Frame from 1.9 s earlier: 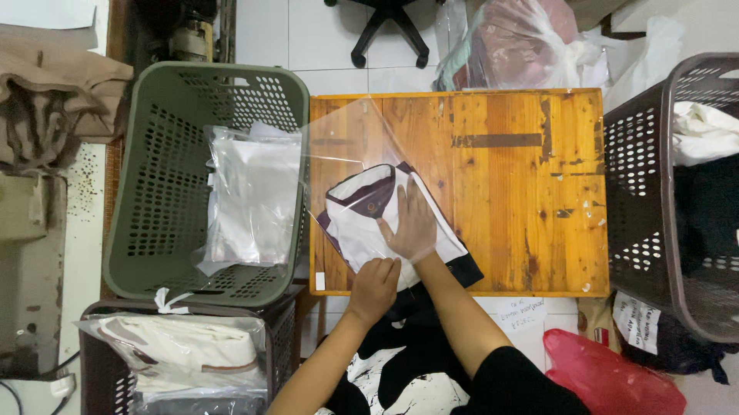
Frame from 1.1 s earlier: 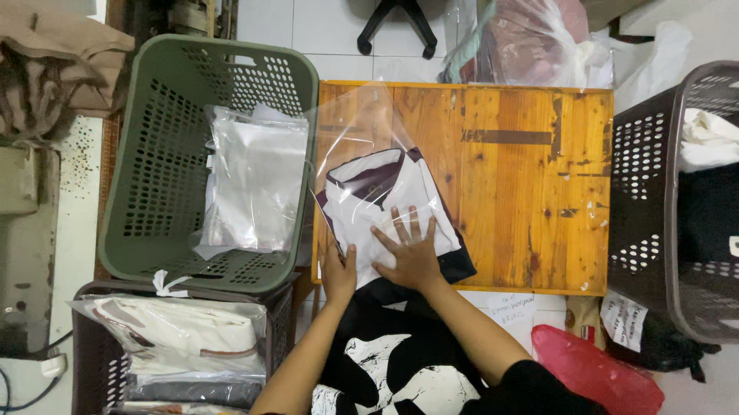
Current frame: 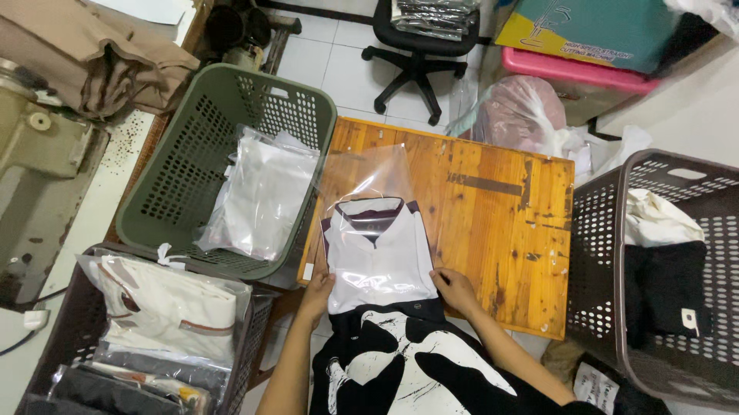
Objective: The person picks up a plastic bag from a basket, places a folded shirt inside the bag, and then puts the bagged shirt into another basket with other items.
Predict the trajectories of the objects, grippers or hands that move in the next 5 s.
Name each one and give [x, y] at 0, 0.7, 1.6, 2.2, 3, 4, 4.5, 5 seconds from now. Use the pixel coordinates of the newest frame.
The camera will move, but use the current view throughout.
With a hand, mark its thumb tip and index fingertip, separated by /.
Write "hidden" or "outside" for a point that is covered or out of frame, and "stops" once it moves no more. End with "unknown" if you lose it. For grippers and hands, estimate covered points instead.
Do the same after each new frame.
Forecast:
folded white, maroon and black shirt: [379, 261] [381, 250] [377, 235] [377, 232] [369, 218] [371, 212] stops
clear plastic bag: [372, 225] [375, 217] [372, 205] [371, 211] stops
left hand: [335, 274]/[337, 272] [355, 288]/[333, 265] [377, 310]/[375, 284] [332, 268]/[347, 268] [356, 249]/[387, 247] [360, 276]/[358, 278] [364, 271]/[349, 275] [340, 265]/[338, 268]
right hand: [432, 272]/[428, 274] [426, 285]/[433, 260] [380, 304]/[407, 253] [410, 285]/[407, 275] [405, 271]/[398, 258] [400, 291]/[397, 264] [398, 278]/[395, 248] [373, 297]/[361, 275]

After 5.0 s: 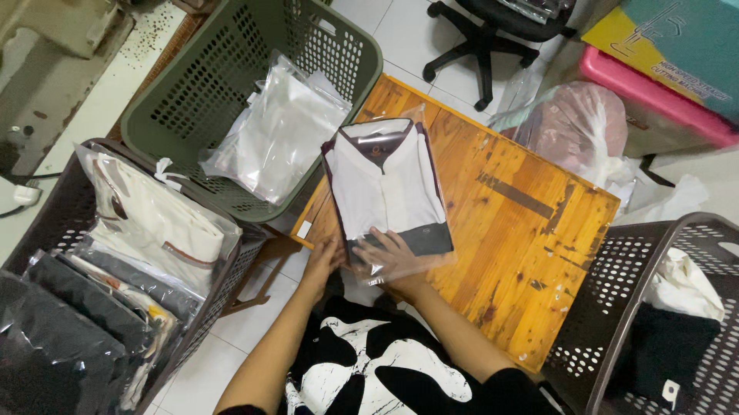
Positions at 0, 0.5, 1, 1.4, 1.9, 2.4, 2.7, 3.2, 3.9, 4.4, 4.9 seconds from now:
folded white, maroon and black shirt: [387, 190] [385, 202] [388, 203] [389, 200] [395, 194] [407, 196] [404, 199] [406, 209] [413, 202] stops
clear plastic bag: [388, 195] [387, 207] [390, 205] [391, 204] [397, 198] [409, 199] [407, 202] [408, 212] [414, 205] stops
left hand: [337, 235]/[335, 235] [363, 225]/[330, 205] [377, 237]/[357, 210] [396, 255]/[366, 214] [401, 262]/[405, 255] [423, 270]/[428, 265] [423, 280]/[426, 257] [447, 314]/[462, 262] [380, 283]/[378, 284] [388, 284]/[381, 281] [383, 280]/[379, 279]
right hand: [361, 278]/[355, 253] [401, 259]/[408, 227] [398, 261]/[395, 236] [398, 258]/[405, 218] [401, 240]/[406, 209] [388, 184]/[404, 148] [390, 192]/[396, 161] [393, 235]/[395, 200] [389, 265]/[391, 225] [401, 260]/[390, 222] [394, 267]/[394, 243]

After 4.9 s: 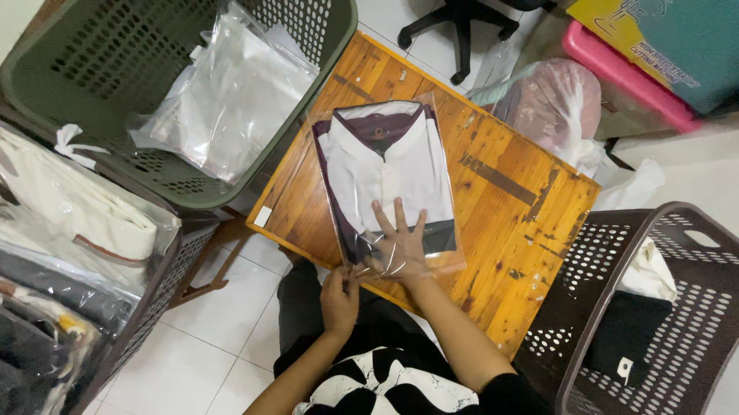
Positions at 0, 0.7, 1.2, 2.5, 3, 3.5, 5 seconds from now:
folded white, maroon and black shirt: [387, 184] [385, 182] [376, 203] [382, 219] [381, 209] stops
clear plastic bag: [388, 190] [386, 189] [376, 209] [382, 225] [381, 218] stops
left hand: [354, 274]/[349, 272] [357, 277]/[351, 273] [327, 303]/[315, 260] [360, 175]/[351, 140] [393, 249]/[396, 206] [389, 289]/[405, 274] [359, 244]/[346, 213]
right hand: [366, 260]/[366, 233] [368, 257]/[362, 234] [428, 285]/[414, 274] [414, 163]/[416, 135] [437, 231]/[444, 206] [411, 328]/[395, 300] [389, 284]/[402, 252]

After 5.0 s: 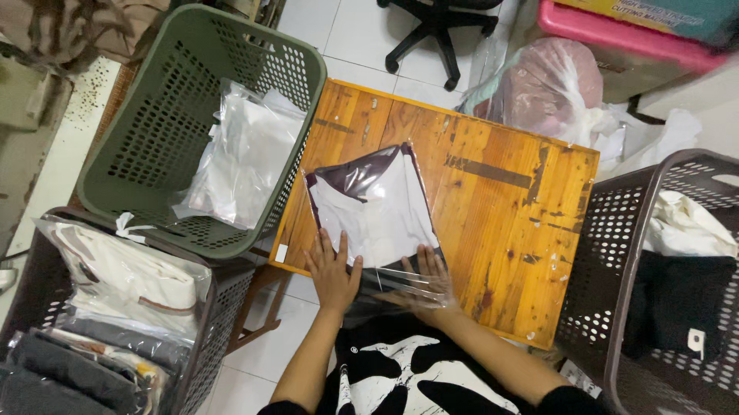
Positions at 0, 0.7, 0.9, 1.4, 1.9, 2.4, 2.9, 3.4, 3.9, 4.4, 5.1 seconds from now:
folded white, maroon and black shirt: [374, 222] [385, 229] [387, 231] [383, 212] [386, 212] [382, 222] [376, 228] [367, 232] [369, 228] [368, 225] [380, 221]
left hand: [361, 257]/[344, 233] [382, 231]/[375, 202] [381, 232]/[374, 201] [356, 230]/[349, 202] [370, 309]/[337, 289] [376, 312]/[364, 284] [380, 314]/[338, 286] [367, 301]/[327, 279] [361, 287]/[321, 274] [358, 286]/[337, 265] [372, 296]/[355, 293]
right hand: [399, 290]/[402, 257] [398, 224]/[407, 195] [398, 224]/[405, 194] [410, 223]/[418, 189] [379, 303]/[376, 292] [385, 302]/[385, 292] [370, 201]/[349, 184] [342, 190]/[328, 173] [346, 185]/[331, 170] [362, 201]/[345, 178] [450, 252]/[447, 246]

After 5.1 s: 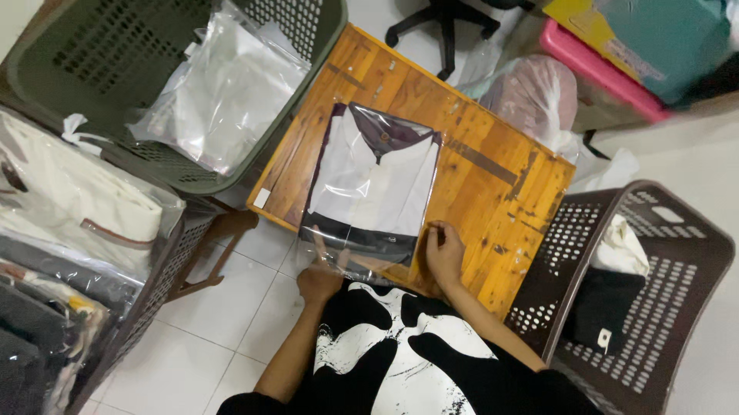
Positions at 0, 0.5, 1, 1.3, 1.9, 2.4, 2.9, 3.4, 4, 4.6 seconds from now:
folded white, maroon and black shirt: [372, 186] [378, 185] [376, 182] [376, 180] [376, 179] [372, 188] [372, 191] [369, 200] [369, 204] [387, 206]
clear plastic bag: [369, 195] [375, 195] [374, 193] [374, 188] [374, 186] [369, 196] [369, 200] [367, 206] [368, 208] [384, 209]
left hand: [352, 259]/[331, 254] [361, 272]/[373, 247] [364, 260]/[358, 221] [358, 260]/[356, 229] [362, 253]/[346, 217] [329, 273]/[335, 246] [297, 257]/[299, 263] [288, 271]/[292, 251] [296, 261]/[295, 254] [301, 234]/[302, 232]
right hand: [433, 229]/[431, 223] [396, 308]/[388, 308] [353, 282]/[362, 254] [359, 258]/[370, 229] [361, 245]/[389, 222] [361, 309]/[360, 288] [410, 283]/[401, 286] [417, 299]/[418, 295] [400, 288]/[405, 275] [439, 283]/[437, 259]

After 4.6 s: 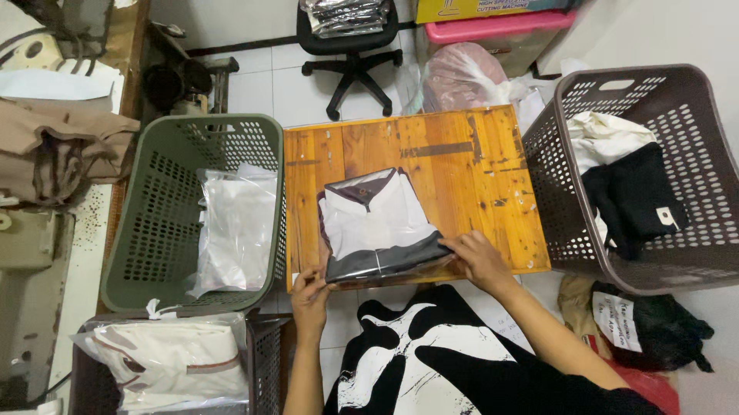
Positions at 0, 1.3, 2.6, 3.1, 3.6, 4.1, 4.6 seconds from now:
folded white, maroon and black shirt: [378, 225] [373, 209] [392, 188] [403, 187] [403, 187] [404, 184] [401, 190]
clear plastic bag: [378, 228] [368, 208] [390, 194] [403, 194] [404, 192] [404, 187] [401, 193]
left hand: [333, 283]/[332, 281] [314, 235]/[314, 239] [377, 215]/[370, 189] [397, 177]/[388, 151] stops
right hand: [455, 255]/[439, 239] [415, 222]/[397, 217] [408, 208]/[424, 185] [404, 180]/[416, 149] [403, 183]/[415, 149] [403, 181]/[414, 148] [408, 175]/[418, 149]

